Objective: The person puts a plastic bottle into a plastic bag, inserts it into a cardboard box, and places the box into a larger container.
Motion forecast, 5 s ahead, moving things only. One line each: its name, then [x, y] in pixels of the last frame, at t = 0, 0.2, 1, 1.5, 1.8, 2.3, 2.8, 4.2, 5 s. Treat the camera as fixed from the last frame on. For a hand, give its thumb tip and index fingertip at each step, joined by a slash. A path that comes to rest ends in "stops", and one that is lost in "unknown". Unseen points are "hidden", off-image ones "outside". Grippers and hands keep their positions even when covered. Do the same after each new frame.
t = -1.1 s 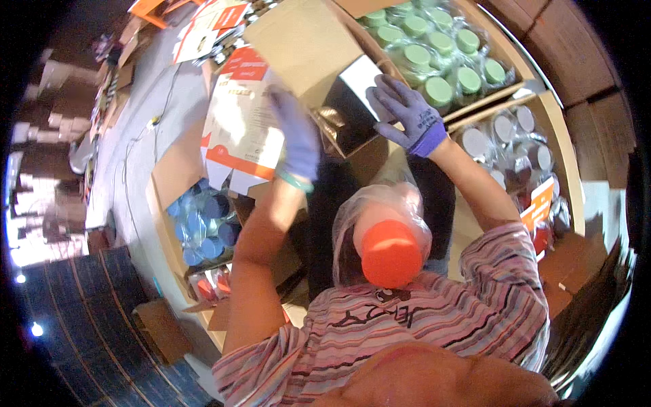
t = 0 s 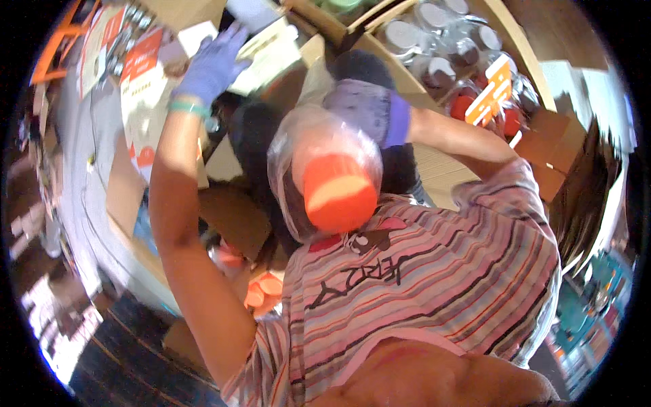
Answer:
bagged bottle with orange cap: [329, 173] [316, 174] outside [194, 39] [225, 60] [268, 24] [268, 23] [272, 41] [326, 4]
white printed cardboard bottle box: [249, 53] [268, 40] [291, 79] [284, 66] [223, 69] [267, 36] [270, 23] [288, 36] [330, 30]
left hand: [253, 60]/[252, 29] [258, 78]/[267, 40] [258, 88]/[252, 75] [275, 79]/[266, 66] [285, 63]/[283, 67] [303, 16]/[302, 12] [304, 15]/[305, 12] [317, 43]/[320, 35] [203, 194]/[197, 189]
right hand: [352, 133]/[333, 118] [344, 126]/[316, 116] outside [225, 23]/outside [256, 28]/[229, 15] [342, 6]/outside [341, 10]/[342, 7] outside outside

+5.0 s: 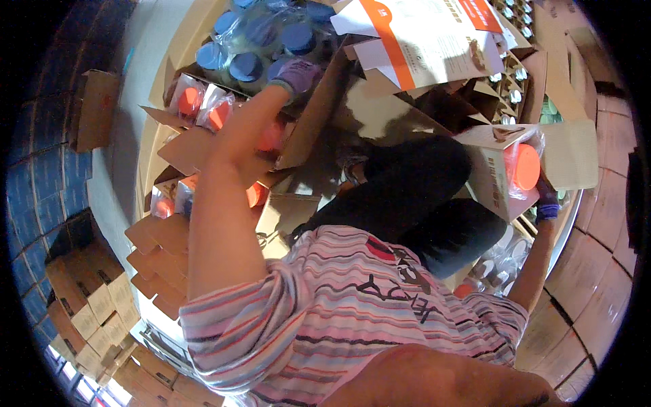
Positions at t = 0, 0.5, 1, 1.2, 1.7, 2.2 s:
bagged bottle with orange cap: [520, 167] [531, 152] [535, 157] [540, 141] [603, 110] [325, 76]
white printed cardboard bottle box: [498, 171] [504, 160] [508, 162] [511, 152] [524, 40] [297, 83]
bagged bottle with blue cap: [285, 77] [271, 92] [205, 111] [178, 130] [169, 145] [168, 166]
left hand: [314, 75]/[315, 65] [324, 69]/[323, 62] [203, 64]/[204, 47] [151, 104]/[148, 90] [140, 150]/[132, 140] [141, 176]/[134, 165]
right hand: [538, 175]/[536, 166] [546, 169]/[541, 154] [550, 177]/[543, 170] [532, 178]/[530, 168] [576, 139]/[573, 127] [300, 35]/[281, 35]

